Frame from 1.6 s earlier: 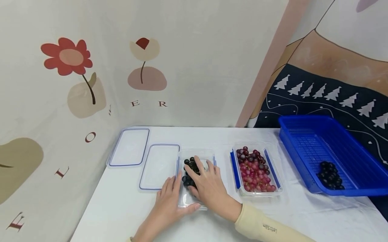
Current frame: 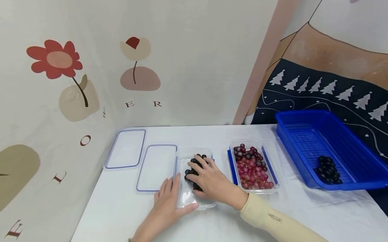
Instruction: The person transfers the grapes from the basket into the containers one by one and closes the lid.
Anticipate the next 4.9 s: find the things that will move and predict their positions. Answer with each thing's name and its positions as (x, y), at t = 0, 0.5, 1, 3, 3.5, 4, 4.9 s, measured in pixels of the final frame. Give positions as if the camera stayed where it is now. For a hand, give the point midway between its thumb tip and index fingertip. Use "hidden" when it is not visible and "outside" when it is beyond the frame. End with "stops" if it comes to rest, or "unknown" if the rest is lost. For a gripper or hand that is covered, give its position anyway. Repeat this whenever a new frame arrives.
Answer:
bunch of black grapes: (328, 171) (328, 171) (328, 171) (324, 169) (325, 166) (325, 163) (329, 140)
right hand: (184, 185) (189, 183) (207, 175) (317, 149) unknown

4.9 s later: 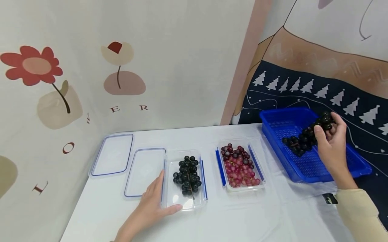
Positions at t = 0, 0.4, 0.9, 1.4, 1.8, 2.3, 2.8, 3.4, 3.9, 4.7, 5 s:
bunch of black grapes: (308, 136) (296, 138) (272, 147) (249, 155) (220, 170) (195, 180) (188, 182) (179, 183) (172, 181) stops
right hand: (320, 119) (306, 119) (276, 124) (243, 133) (209, 148) (183, 158) (173, 159) (173, 176) (176, 189) (168, 191) (173, 192)

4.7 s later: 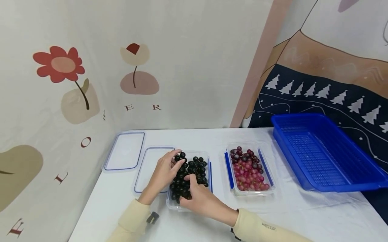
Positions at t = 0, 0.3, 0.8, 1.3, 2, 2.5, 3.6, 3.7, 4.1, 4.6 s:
left hand: (177, 156) (177, 158) (175, 159) (173, 156) (167, 161) (155, 167) (134, 176) (132, 176) (131, 174) (125, 175)
right hand: (176, 189) (181, 191) (183, 189) (179, 209) (187, 200) (193, 190) (198, 189) stops

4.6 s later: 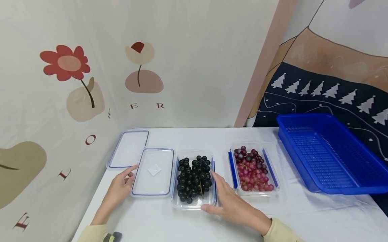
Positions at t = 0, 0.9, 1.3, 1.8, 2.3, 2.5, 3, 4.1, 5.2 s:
clear lid with blue rim: (154, 172) (158, 164) (169, 163) (182, 165) (189, 167) (191, 167) (194, 168) (200, 153) (192, 173)
left hand: (129, 173) (132, 167) (142, 164) (155, 165) (162, 166) (164, 167) (167, 168) (167, 159) (170, 171)

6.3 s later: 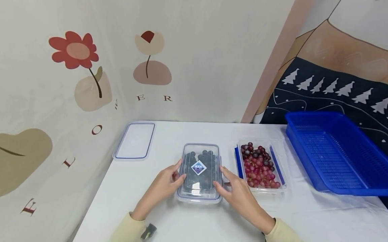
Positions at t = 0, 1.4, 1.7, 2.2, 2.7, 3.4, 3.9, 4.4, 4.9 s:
clear lid with blue rim: (135, 141) (135, 141) (135, 141) (135, 141) (135, 141) (135, 141) (136, 140) (136, 143) (137, 148)
left hand: (178, 169) (177, 170) (176, 166) (152, 153) (128, 148) (114, 142) (112, 147) stops

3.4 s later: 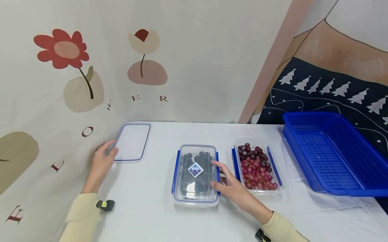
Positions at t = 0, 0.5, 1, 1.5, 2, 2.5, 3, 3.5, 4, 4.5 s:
clear lid with blue rim: (132, 142) (131, 142) (131, 144) (132, 150) (138, 152) (152, 151) (169, 153) (184, 159) (195, 161) (202, 164)
left hand: (108, 144) (106, 149) (106, 151) (108, 150) (114, 151) (127, 148) (142, 149) (157, 155) (166, 157) (175, 159)
right hand: (206, 172) (206, 172) (206, 172) (206, 172) (206, 172) (206, 172) (206, 172) (207, 171) (218, 160) (217, 157)

